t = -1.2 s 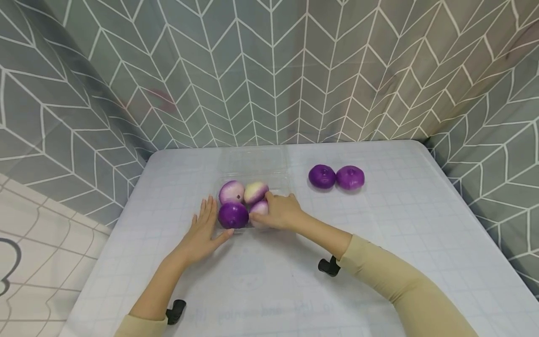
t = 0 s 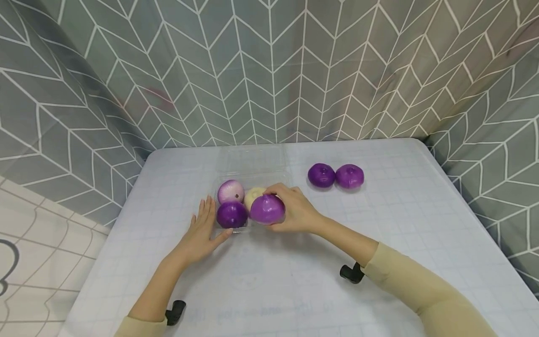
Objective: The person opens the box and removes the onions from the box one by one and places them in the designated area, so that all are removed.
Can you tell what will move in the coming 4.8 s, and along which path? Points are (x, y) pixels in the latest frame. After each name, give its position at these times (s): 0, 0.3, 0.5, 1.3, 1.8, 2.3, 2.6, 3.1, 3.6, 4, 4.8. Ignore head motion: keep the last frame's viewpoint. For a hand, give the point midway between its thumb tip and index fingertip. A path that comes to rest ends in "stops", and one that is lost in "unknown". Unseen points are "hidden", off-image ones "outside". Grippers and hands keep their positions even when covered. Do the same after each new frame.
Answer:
light purple onion with pale underside: (268, 210) (276, 209) (284, 204) (319, 187) (343, 176) (364, 170) (373, 169) (380, 172) (380, 181) stops
right hand: (264, 212) (270, 210) (278, 207) (314, 190) (338, 179) (361, 172) (371, 170) (378, 173) (378, 179) (376, 181) (378, 177)

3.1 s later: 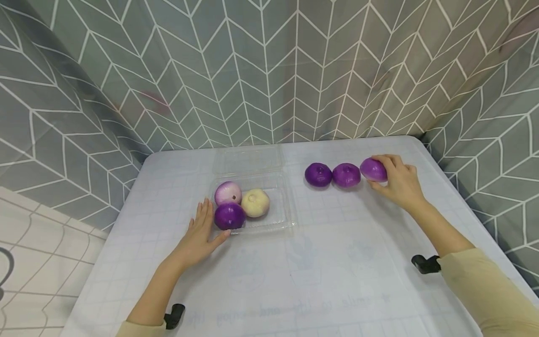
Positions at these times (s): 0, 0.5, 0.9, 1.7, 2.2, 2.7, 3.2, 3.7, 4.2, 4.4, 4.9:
light purple onion with pale underside: (375, 170) (375, 179) stops
right hand: (373, 171) (375, 178) (372, 180) (374, 175) (353, 171) (329, 173) (306, 178) (285, 189) (272, 193) (268, 194) (261, 195)

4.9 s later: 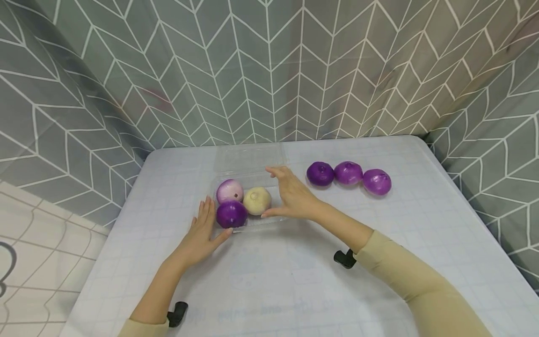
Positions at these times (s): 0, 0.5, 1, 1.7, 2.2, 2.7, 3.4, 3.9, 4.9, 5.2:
cream-colored onion: (257, 200) (257, 200) (257, 200) (257, 199) (270, 192) (286, 188) (318, 180) (326, 182) (325, 199) (326, 199)
right hand: (264, 194) (258, 198) (254, 199) (256, 200) (268, 194) (285, 190) (318, 182) (327, 184) (324, 200) (324, 194)

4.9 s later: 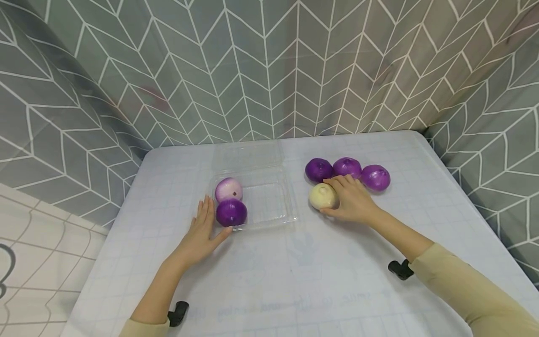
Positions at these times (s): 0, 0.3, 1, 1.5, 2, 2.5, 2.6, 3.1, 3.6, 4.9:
right hand: (322, 197) (322, 191) (305, 185) (294, 184) (279, 186) (265, 189) (261, 190) (252, 190) (246, 193) (230, 213)

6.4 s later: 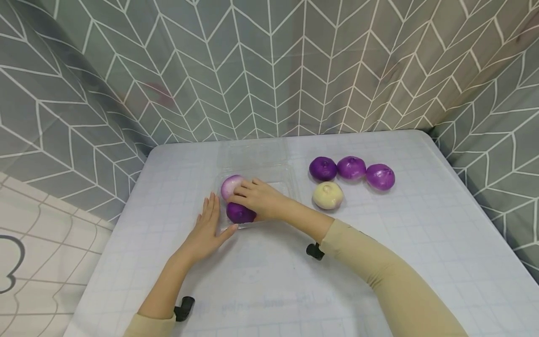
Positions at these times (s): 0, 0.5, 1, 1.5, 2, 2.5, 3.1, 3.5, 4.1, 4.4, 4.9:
dark purple onion: (241, 211) (255, 189) (274, 189) (284, 184) (296, 184) (312, 180) (330, 179) (344, 181) (359, 187) (359, 192) (361, 193)
right hand: (236, 213) (252, 191) (272, 190) (281, 185) (294, 185) (310, 182) (329, 181) (344, 184) (359, 188) (360, 193) (353, 190)

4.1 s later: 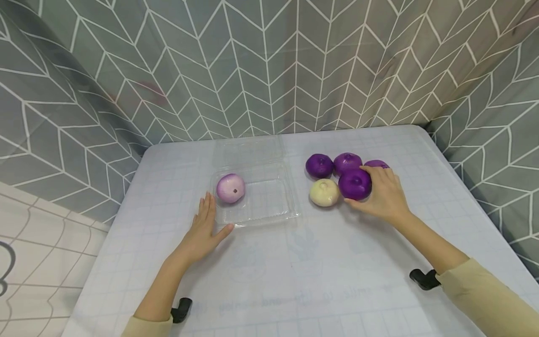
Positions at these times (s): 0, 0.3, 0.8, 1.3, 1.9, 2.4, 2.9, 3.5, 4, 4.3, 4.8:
right hand: (355, 185) (357, 190) (350, 187) (329, 178) (301, 176) (281, 176) (257, 187) (236, 190) (227, 191) (224, 194) (230, 197)

